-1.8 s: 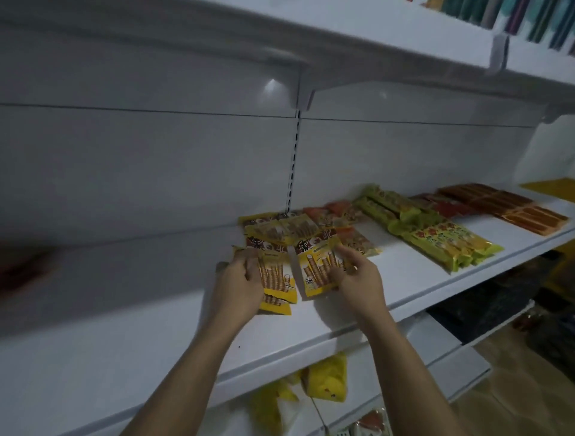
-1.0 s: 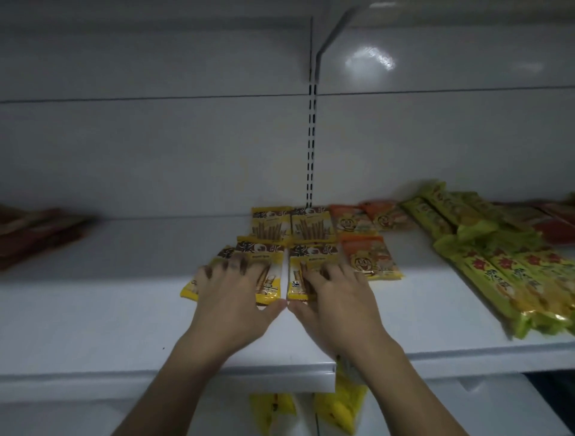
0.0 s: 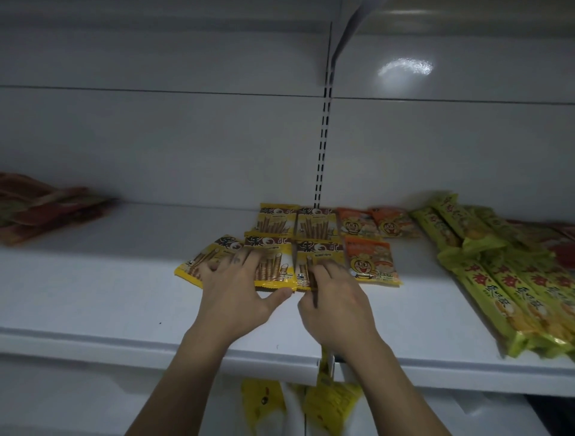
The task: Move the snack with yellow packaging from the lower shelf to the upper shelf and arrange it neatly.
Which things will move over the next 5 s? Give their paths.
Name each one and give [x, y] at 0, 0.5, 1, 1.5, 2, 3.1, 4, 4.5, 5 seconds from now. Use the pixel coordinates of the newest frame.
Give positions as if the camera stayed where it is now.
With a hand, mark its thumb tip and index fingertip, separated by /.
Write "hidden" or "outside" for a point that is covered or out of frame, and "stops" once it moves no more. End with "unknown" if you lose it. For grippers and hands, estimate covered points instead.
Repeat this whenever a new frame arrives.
yellow biscuit-stick packet: [208, 261] [211, 256] [211, 256] [208, 261] [178, 250] [183, 252] [233, 199] [265, 210] [265, 209]
yellow biscuit-stick packet: [320, 265] [321, 266] [316, 265] [315, 263] [308, 262] [328, 264] stops
left hand: [292, 287]/[268, 256] [288, 290]/[275, 260] [252, 261]/[246, 234] [208, 248]/[204, 224] [261, 269]/[270, 249] [189, 247]/[191, 231] [235, 223]/[241, 197] [262, 224]/[266, 214] [260, 217]/[260, 206]
right hand: [308, 291]/[309, 274] [310, 292]/[309, 272] [311, 293]/[304, 269] [239, 282]/[248, 254] [297, 269]/[297, 263] [197, 253]/[204, 243] [244, 223]/[254, 200] [280, 230]/[272, 224] [274, 219]/[279, 201]

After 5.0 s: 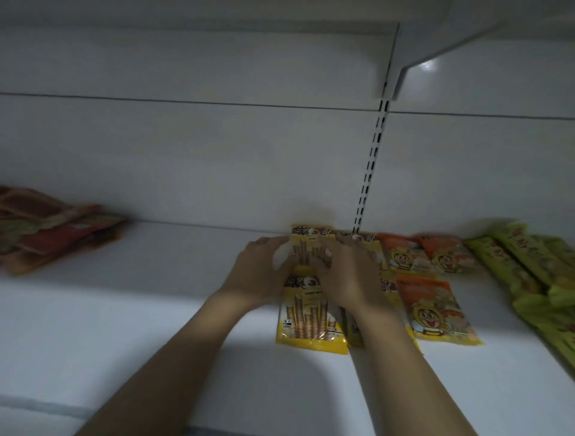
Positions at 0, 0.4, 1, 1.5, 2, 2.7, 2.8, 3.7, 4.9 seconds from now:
left hand: [299, 251]/[298, 236] [199, 266]/[192, 239] outside outside outside outside outside outside outside
right hand: [315, 254]/[319, 230] [205, 255]/[221, 214] outside outside outside outside outside outside outside

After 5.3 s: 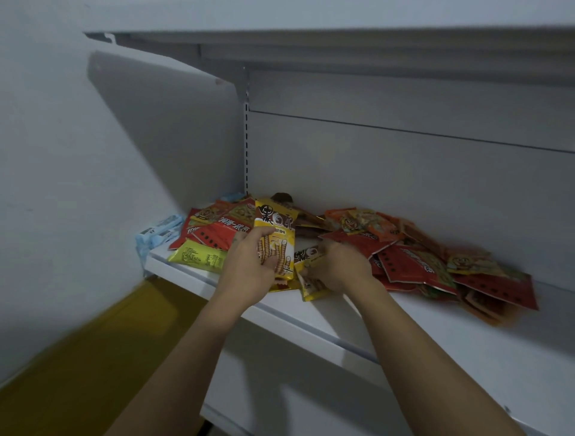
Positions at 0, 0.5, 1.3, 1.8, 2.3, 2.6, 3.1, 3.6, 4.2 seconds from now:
yellow biscuit-stick packet: [274, 238] [287, 242] [540, 293] outside hidden hidden outside outside outside
yellow biscuit-stick packet: [314, 271] [335, 243] outside outside hidden hidden outside outside outside
left hand: [276, 255]/[276, 224] [290, 255]/[289, 228] [522, 315]/[529, 275] outside unknown
right hand: [297, 270]/[319, 248] [334, 256]/[338, 221] outside unknown

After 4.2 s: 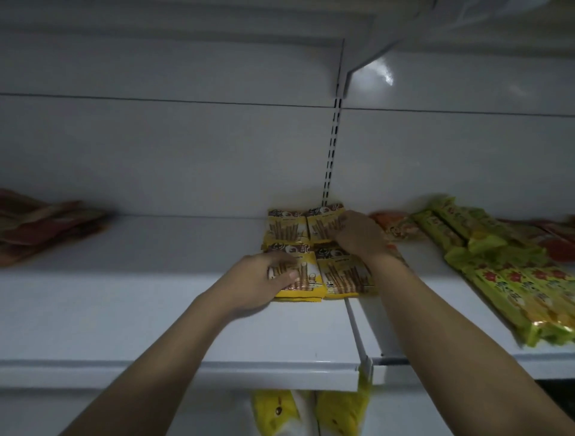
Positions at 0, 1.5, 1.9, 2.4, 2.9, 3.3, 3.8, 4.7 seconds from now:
yellow biscuit-stick packet: [345, 272] [333, 266] [349, 267] stops
left hand: [295, 269]/[296, 258] [295, 284]/[292, 258] [231, 284]/[220, 246] outside outside outside outside outside
right hand: [333, 231]/[339, 227] [331, 284]/[319, 277] [250, 270]/[254, 229] outside/[1, 248] outside outside outside outside

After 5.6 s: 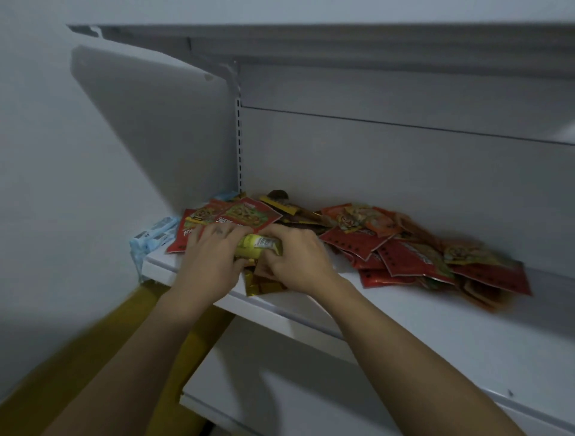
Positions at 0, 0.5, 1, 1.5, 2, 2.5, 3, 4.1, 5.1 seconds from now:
long yellow-green snack bar: [250, 245] [319, 227] [325, 235] [341, 226] [435, 259] outside hidden hidden outside
left hand: [247, 259]/[250, 227] [318, 236]/[311, 229] [331, 251]/[321, 230] [336, 254]/[328, 229] [410, 267]/[402, 242] outside unknown
right hand: [263, 248]/[258, 229] [320, 228]/[340, 196] [322, 226]/[332, 214] [338, 240]/[336, 220] [458, 255]/[478, 236] outside unknown

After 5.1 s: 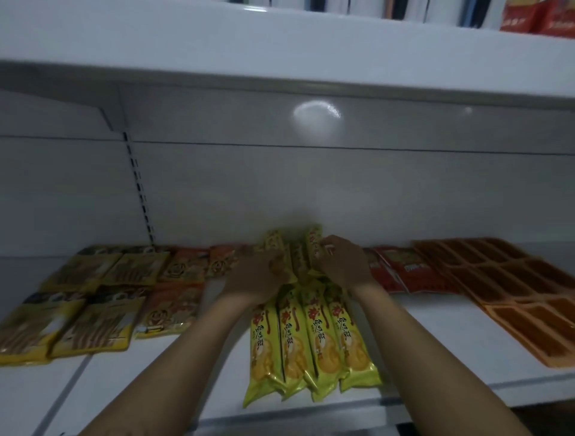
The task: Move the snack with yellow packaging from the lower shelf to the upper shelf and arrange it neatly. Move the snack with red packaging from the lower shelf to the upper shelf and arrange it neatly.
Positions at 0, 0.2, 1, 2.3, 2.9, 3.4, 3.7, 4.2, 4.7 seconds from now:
long yellow-green snack bar: [311, 252] [307, 250] [291, 262] hidden hidden hidden hidden hidden hidden
left hand: [289, 271]/[282, 250] [286, 267]/[282, 248] [266, 293]/[251, 273] unknown
right hand: [316, 255]/[320, 242] [311, 256]/[314, 242] [280, 290]/[283, 247] unknown

